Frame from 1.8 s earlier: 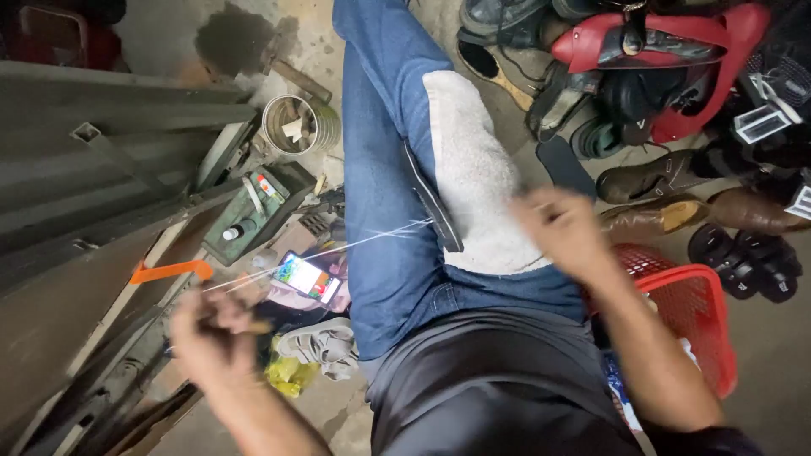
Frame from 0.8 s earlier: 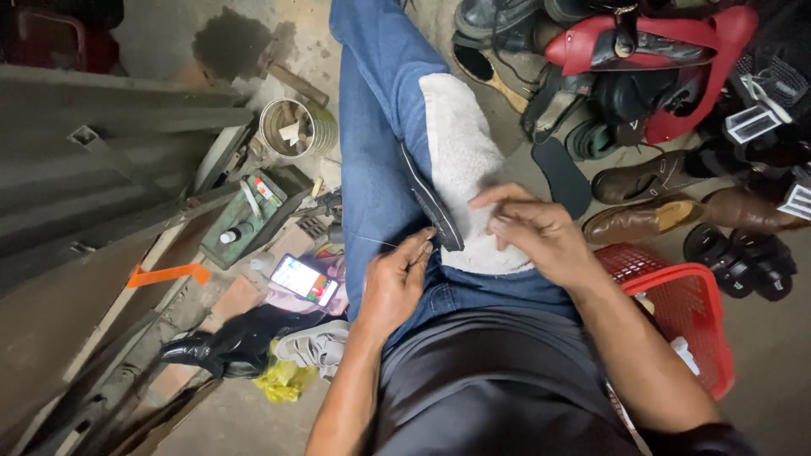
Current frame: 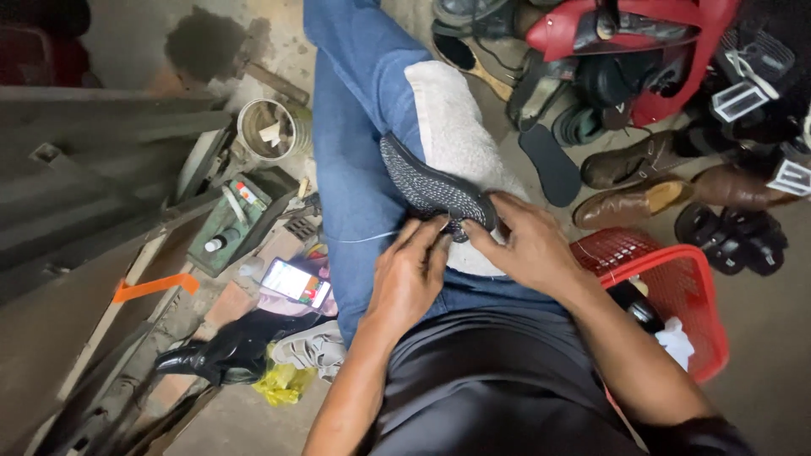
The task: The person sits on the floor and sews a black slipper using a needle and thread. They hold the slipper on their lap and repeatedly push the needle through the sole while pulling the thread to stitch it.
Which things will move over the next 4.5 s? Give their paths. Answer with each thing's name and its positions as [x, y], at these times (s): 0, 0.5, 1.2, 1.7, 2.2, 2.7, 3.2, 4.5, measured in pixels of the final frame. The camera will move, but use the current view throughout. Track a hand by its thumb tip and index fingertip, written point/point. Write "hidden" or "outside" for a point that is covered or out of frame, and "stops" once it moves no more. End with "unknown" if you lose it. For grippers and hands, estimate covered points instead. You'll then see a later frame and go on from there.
black slipper sole with white stitching: [437, 190] [452, 181] [444, 186] [426, 196] [413, 204] [410, 203] [408, 196] [403, 197]
sewing awl needle with dark handle: [436, 233] [449, 217] [441, 218] [421, 226] [402, 233] hidden hidden [379, 233]
left hand: [445, 244]/[452, 221] [437, 244]/[453, 217] [419, 246]/[447, 224] [410, 249]/[436, 229] [401, 243]/[407, 232] [402, 236]/[402, 233] [398, 228]/[400, 227] [389, 235]/[377, 204]
right hand: [463, 220]/[484, 228] [485, 208]/[490, 222] [463, 218]/[488, 224] [439, 237]/[460, 227] [496, 198]/[502, 178] [449, 230]/[436, 206] [435, 230]/[438, 233] [448, 235]/[437, 236]

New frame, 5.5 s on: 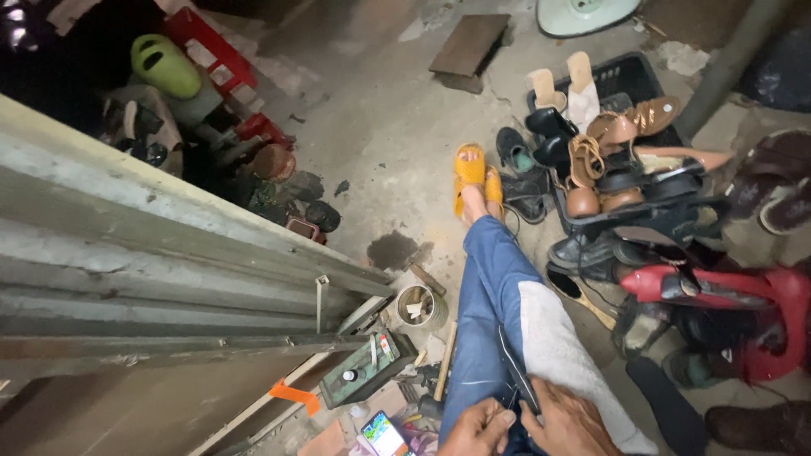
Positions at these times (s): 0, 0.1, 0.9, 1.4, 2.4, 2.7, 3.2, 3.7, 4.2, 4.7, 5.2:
black slipper sole with white stitching: [517, 372] [517, 365] [529, 359] [527, 357] [514, 358] [509, 360] [509, 360] [520, 362] [535, 358] [543, 354] [544, 353]
sewing awl needle with dark handle: [508, 403] [508, 401] [504, 388] [507, 402] [383, 407] [335, 418] [497, 401] [508, 403] [526, 390] [552, 377] [556, 378]
white sewing thread: hidden hidden [515, 376] [489, 360] [460, 373] [446, 369] [473, 349] stops
left hand: [506, 417]/[502, 431] [516, 418]/[505, 433] [507, 394]/[516, 386] [525, 408]/[528, 398] [381, 378]/[385, 381] [315, 386]/[314, 389] [505, 404]/[510, 397] [515, 406]/[527, 392] [530, 398]/[537, 379] [542, 399]/[556, 383] [546, 398]/[560, 386]
right hand: [529, 408]/[536, 383] [531, 406]/[532, 384] [549, 389]/[568, 406] [550, 388]/[568, 405] [534, 414]/[543, 395] [620, 372]/[639, 353] [539, 384]/[564, 410] [538, 415]/[548, 381] [549, 383]/[573, 404] [587, 390]/[590, 410] [590, 394]/[591, 410]

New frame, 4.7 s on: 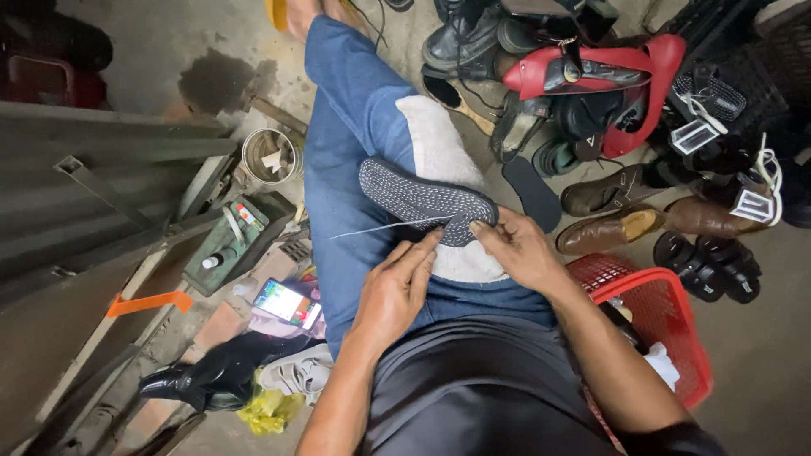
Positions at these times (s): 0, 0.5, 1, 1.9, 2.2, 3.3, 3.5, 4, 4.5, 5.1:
black slipper sole with white stitching: [428, 201] [429, 201] [419, 207] [406, 223] [408, 224] [391, 219] [397, 219] [422, 210] [427, 212] [420, 221]
sewing awl needle with dark handle: [440, 228] [444, 227] [422, 236] [397, 253] [390, 258] [353, 278] [383, 263] [404, 257] [371, 272] [248, 344]
white sewing thread: [384, 227] [384, 227] [384, 227] [433, 239] [427, 238] [371, 245] [386, 245] [407, 238] [412, 245] [364, 260]
left hand: [432, 255]/[445, 233] [435, 253]/[449, 233] [401, 259]/[426, 244] [392, 255]/[395, 265] [401, 260]/[399, 258] [375, 265]/[372, 267] [396, 261]/[398, 253] [414, 250]/[408, 258] [391, 270]/[389, 276] [243, 324]/[223, 307]
right hand: [476, 227]/[478, 244] [478, 231]/[479, 245] [436, 242]/[457, 254] [432, 259]/[430, 262] [435, 239]/[424, 240] [416, 284]/[408, 242] [408, 259]/[412, 218] [445, 241]/[461, 244] [451, 238]/[467, 248] [485, 239]/[485, 230]

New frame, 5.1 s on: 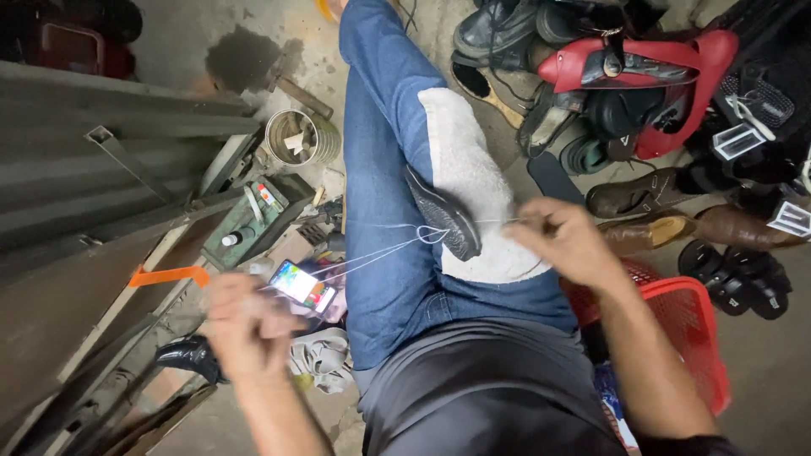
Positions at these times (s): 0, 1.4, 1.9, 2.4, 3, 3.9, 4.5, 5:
black slipper sole with white stitching: [445, 213] [452, 206] [467, 201] [469, 197] [466, 199] [464, 202] stops
sewing awl needle with dark handle: [264, 323] [450, 252] [468, 221] [480, 213] [477, 219] hidden hidden hidden
white sewing thread: [387, 248] [392, 234] [378, 226] stops
left hand: [260, 303]/[242, 285] [454, 255]/[465, 236] [454, 242]/[463, 225] [461, 246]/[479, 223] [461, 246]/[483, 225] [442, 257]/[461, 234] [445, 255]/[466, 235] [449, 243]/[468, 234]
right hand: [511, 236]/[511, 227] [482, 234]/[488, 234] [519, 218]/[532, 244] [517, 211]/[526, 235] [511, 214]/[522, 234] [502, 226]/[519, 236] [494, 231]/[517, 240] [483, 238]/[508, 244]

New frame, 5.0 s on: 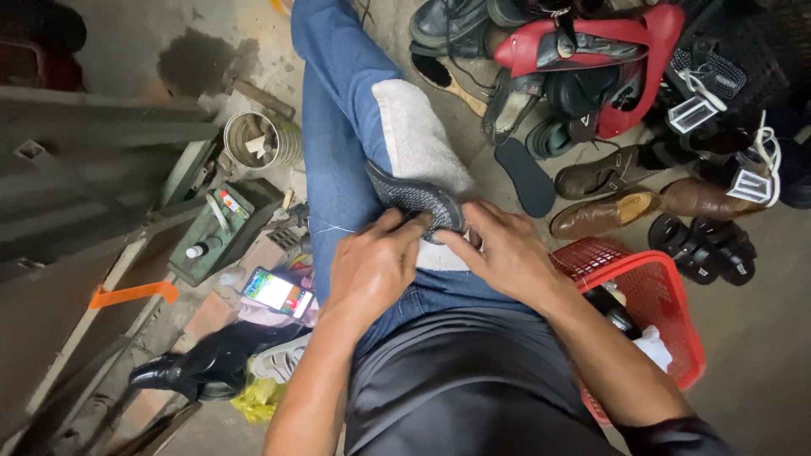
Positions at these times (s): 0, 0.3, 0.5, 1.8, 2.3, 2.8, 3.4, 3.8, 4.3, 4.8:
black slipper sole with white stitching: [416, 200] [403, 207] [397, 208] [379, 204] [386, 207] [403, 185] [421, 198] [413, 200] [418, 196] [410, 200]
sewing awl needle with dark handle: hidden [398, 232] [391, 236] [343, 257] [362, 253] [361, 259] [399, 239] [386, 233] [390, 226] [299, 303]
white sewing thread: [337, 229] [477, 169] [425, 217] [356, 230] [385, 233] [384, 216] [413, 215] [404, 211] [409, 208] [366, 244]
left hand: [411, 241]/[430, 230] [394, 243]/[405, 233] [395, 236]/[397, 241] [369, 257]/[347, 270] [378, 246]/[371, 226] [384, 242]/[382, 250] [416, 231]/[420, 233] [395, 213]/[391, 235] [408, 216]/[403, 224] [325, 301]/[324, 289]
right hand: [444, 233]/[470, 236] [481, 190]/[487, 170] [433, 223]/[418, 198] [426, 238]/[426, 247] [405, 252]/[400, 195] [420, 209]/[439, 213] [437, 214]/[462, 231] [426, 213]/[450, 230] [427, 212]/[449, 225] [413, 215]/[440, 223]

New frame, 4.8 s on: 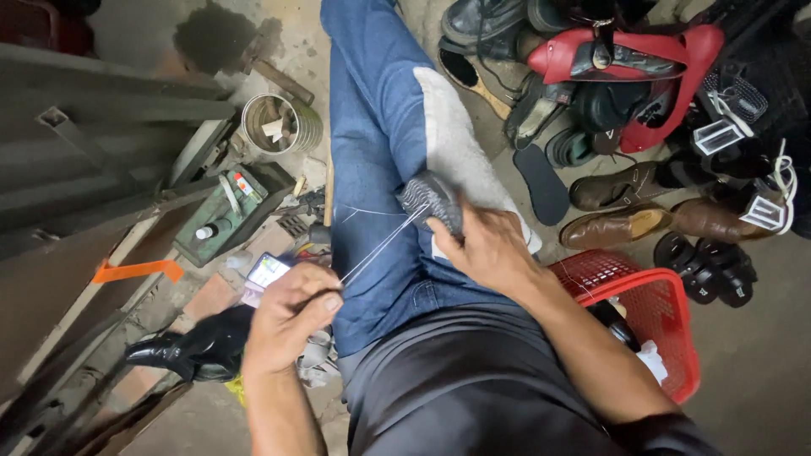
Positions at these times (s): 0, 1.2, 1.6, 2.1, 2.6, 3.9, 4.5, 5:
black slipper sole with white stitching: [431, 203] [439, 204] [444, 200] [455, 185] [457, 179] [439, 192] [397, 201] [402, 204]
sewing awl needle with dark handle: [310, 299] [421, 223] [428, 219] [430, 204] [448, 190] hidden [403, 193] [404, 201]
white sewing thread: [384, 244] [499, 173] [360, 190] [360, 190] [360, 190] hidden [449, 178] [435, 197]
left hand: [337, 299]/[336, 286] [422, 237]/[432, 223] [424, 227]/[439, 212] [414, 227]/[423, 206] [429, 212]/[451, 192] [414, 211]/[430, 207] [380, 202]/[389, 211] [397, 205]/[392, 218]
right hand: [432, 219]/[458, 229] [559, 155]/[553, 181] [461, 242]/[480, 225] [472, 203]/[481, 219] [471, 201]/[485, 222] [443, 218]/[465, 230] [431, 203]/[428, 174] [437, 209]/[428, 202]

